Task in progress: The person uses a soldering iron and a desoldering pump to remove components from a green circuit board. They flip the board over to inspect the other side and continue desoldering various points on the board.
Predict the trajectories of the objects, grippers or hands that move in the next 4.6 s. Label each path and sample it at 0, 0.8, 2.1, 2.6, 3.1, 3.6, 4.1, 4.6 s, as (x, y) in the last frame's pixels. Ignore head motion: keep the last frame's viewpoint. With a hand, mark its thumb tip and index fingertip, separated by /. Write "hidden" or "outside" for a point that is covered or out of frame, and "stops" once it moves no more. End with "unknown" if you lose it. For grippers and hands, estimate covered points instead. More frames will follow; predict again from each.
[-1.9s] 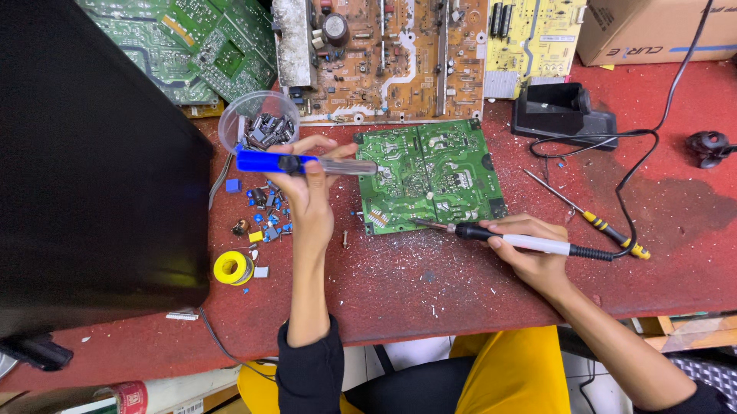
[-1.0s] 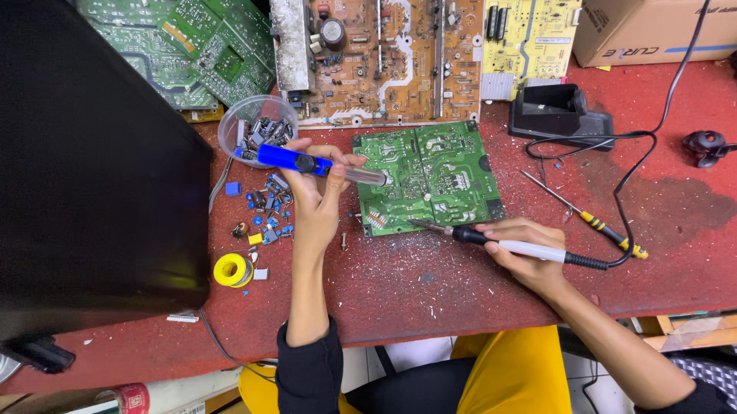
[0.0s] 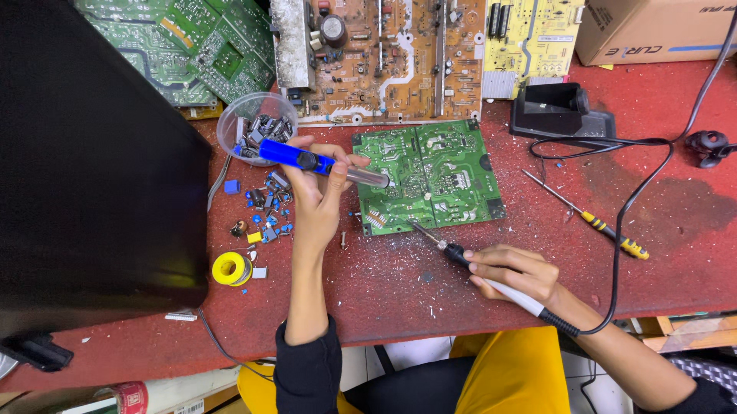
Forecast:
white and black soldering iron: (489, 277) (495, 275) (495, 268) (499, 261) (497, 261) (498, 261) (498, 261) (507, 256)
left hand: (339, 163)/(313, 141) (335, 163)/(311, 141) (333, 163)/(307, 142) (334, 163)/(308, 142) (336, 163)/(310, 141) (335, 163)/(310, 141) (335, 162)/(312, 138) (352, 172)/(328, 130)
right hand: (473, 275)/(470, 273) (478, 273)/(474, 267) (477, 265)/(472, 260) (480, 258)/(477, 254) (481, 259)/(478, 255) (481, 259)/(478, 255) (480, 257)/(477, 253) (485, 255)/(485, 250)

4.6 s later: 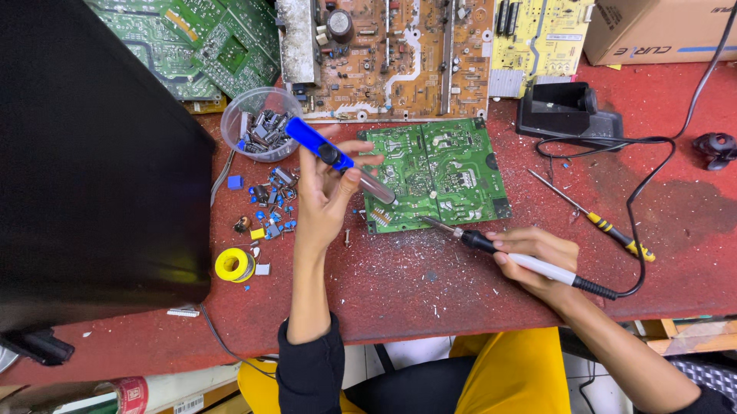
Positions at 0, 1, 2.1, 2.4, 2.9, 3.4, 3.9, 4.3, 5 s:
blue and silver desoldering pump: (343, 163) (377, 176) (274, 181) (270, 166) (276, 163) (280, 162) (297, 154) (369, 170) (388, 180)
left hand: (359, 169)/(335, 126) (395, 187)/(382, 156) (241, 194)/(292, 176) (260, 164)/(255, 167) (272, 163)/(269, 138) (282, 158)/(283, 138) (298, 158)/(296, 128) (375, 181)/(379, 154) (406, 189)/(406, 174)

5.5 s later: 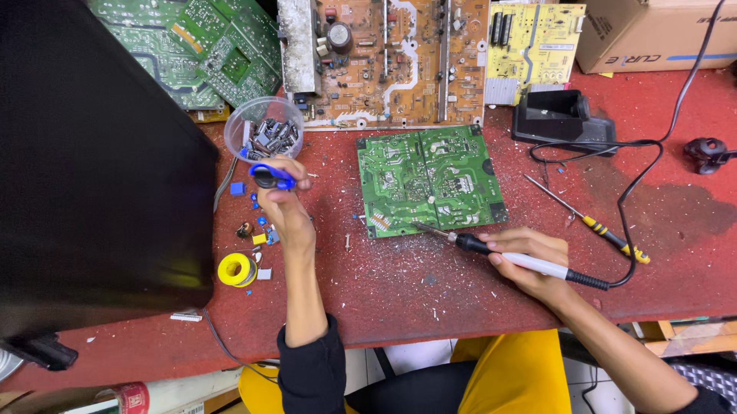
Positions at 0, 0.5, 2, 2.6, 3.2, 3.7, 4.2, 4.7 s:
blue and silver desoldering pump: (282, 182) (292, 187) (301, 161) (303, 164) (384, 179) (391, 185) (304, 173) (296, 170)
white and black soldering iron: (507, 255) (504, 258) (507, 255) (511, 234) (526, 235) (521, 236) (511, 242) (508, 253)
left hand: (266, 194)/(300, 174) (272, 185)/(309, 191) (307, 164)/(307, 142) (296, 169)/(302, 141) (393, 186)/(392, 160) (405, 193)/(405, 175) (295, 181)/(320, 166) (287, 168)/(279, 170)
right hand: (485, 254)/(485, 250) (482, 254)/(480, 250) (483, 251)/(482, 248) (495, 233)/(495, 230) (509, 232)/(509, 228) (502, 233)/(503, 232) (491, 239)/(493, 236) (484, 249)/(483, 247)

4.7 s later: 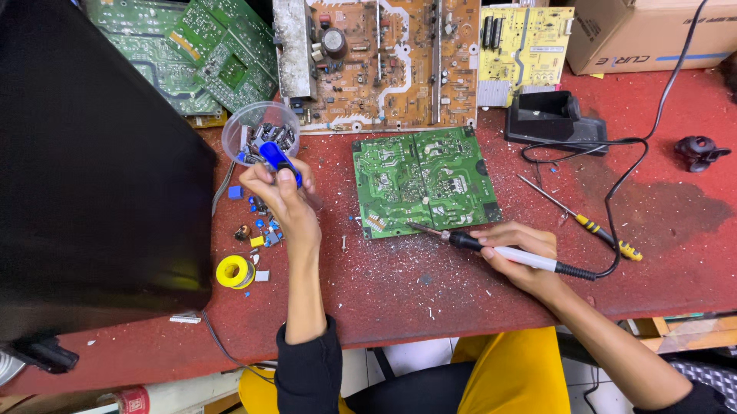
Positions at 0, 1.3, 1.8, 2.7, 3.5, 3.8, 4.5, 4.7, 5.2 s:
blue and silver desoldering pump: (290, 173) (312, 168) stops
white and black soldering iron: (500, 251) (501, 236) (503, 237) (500, 239) (500, 245) (500, 240) (500, 238) (500, 240) (501, 234)
left hand: (280, 171)/(274, 173) (327, 171)/(306, 151) (323, 165)/(303, 148) (322, 164)/(307, 148) stops
right hand: (475, 247)/(475, 246) (480, 236)/(480, 236) (484, 236)/(482, 234) (477, 236)/(477, 235) (477, 241)/(475, 240) (479, 235)/(478, 234) (479, 236)/(479, 235) (481, 236)/(483, 235) (483, 231)/(484, 228)

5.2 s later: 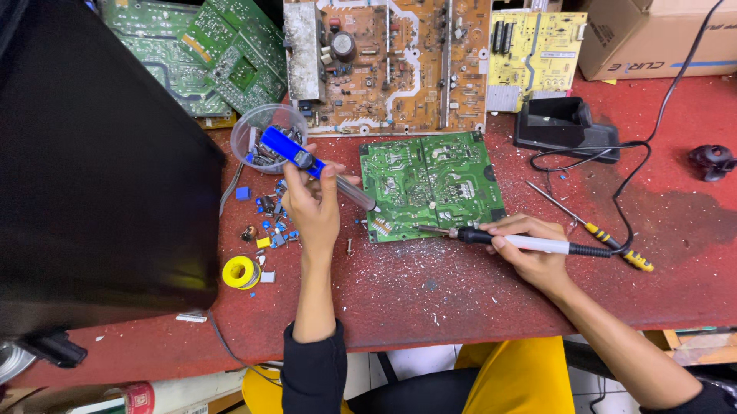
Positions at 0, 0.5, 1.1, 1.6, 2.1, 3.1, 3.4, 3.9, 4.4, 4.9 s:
blue and silver desoldering pump: (318, 169) (289, 171) (352, 176) (382, 182) (296, 177) (299, 190) (315, 174) (295, 172) stops
white and black soldering iron: (509, 240) (507, 245) (519, 235) (527, 230) (516, 234) (509, 241) (509, 226) (511, 229) stops
left hand: (330, 165)/(317, 148) (291, 162)/(290, 151) (351, 176)/(359, 147) (390, 185)/(398, 160) (314, 174)/(319, 165) (268, 189)/(318, 203) (312, 177)/(302, 171) (307, 169)/(293, 146) (312, 167)/(297, 148) (308, 168)/(296, 153)
right hand: (491, 237)/(491, 234) (487, 241)/(488, 241) (500, 232)/(500, 232) (510, 223)/(511, 225) (500, 230)/(500, 230) (488, 238)/(489, 237) (496, 222)/(493, 221) (495, 225)/(494, 223) (484, 231)/(487, 231) (486, 233)/(484, 232)

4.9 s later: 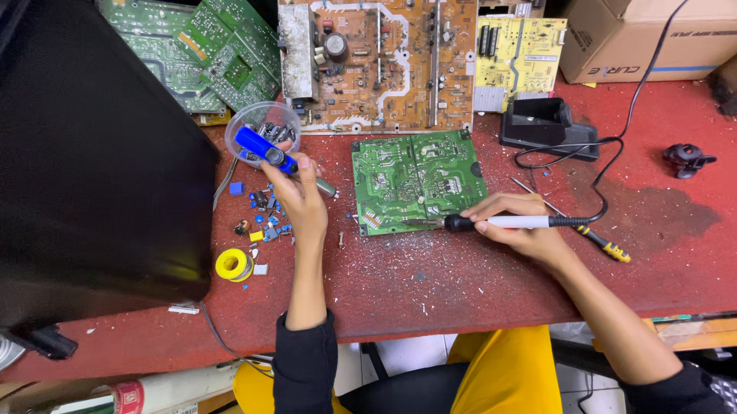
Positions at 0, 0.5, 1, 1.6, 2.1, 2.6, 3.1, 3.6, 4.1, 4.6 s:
right hand: (471, 222)/(470, 221) (474, 212)/(475, 213) (474, 217)/(476, 216) (479, 214)/(480, 214) (476, 216)/(478, 217) (479, 216)/(481, 219) (478, 216)/(480, 219) (479, 215)/(481, 218) (472, 223)/(475, 225) (484, 216)/(485, 217)

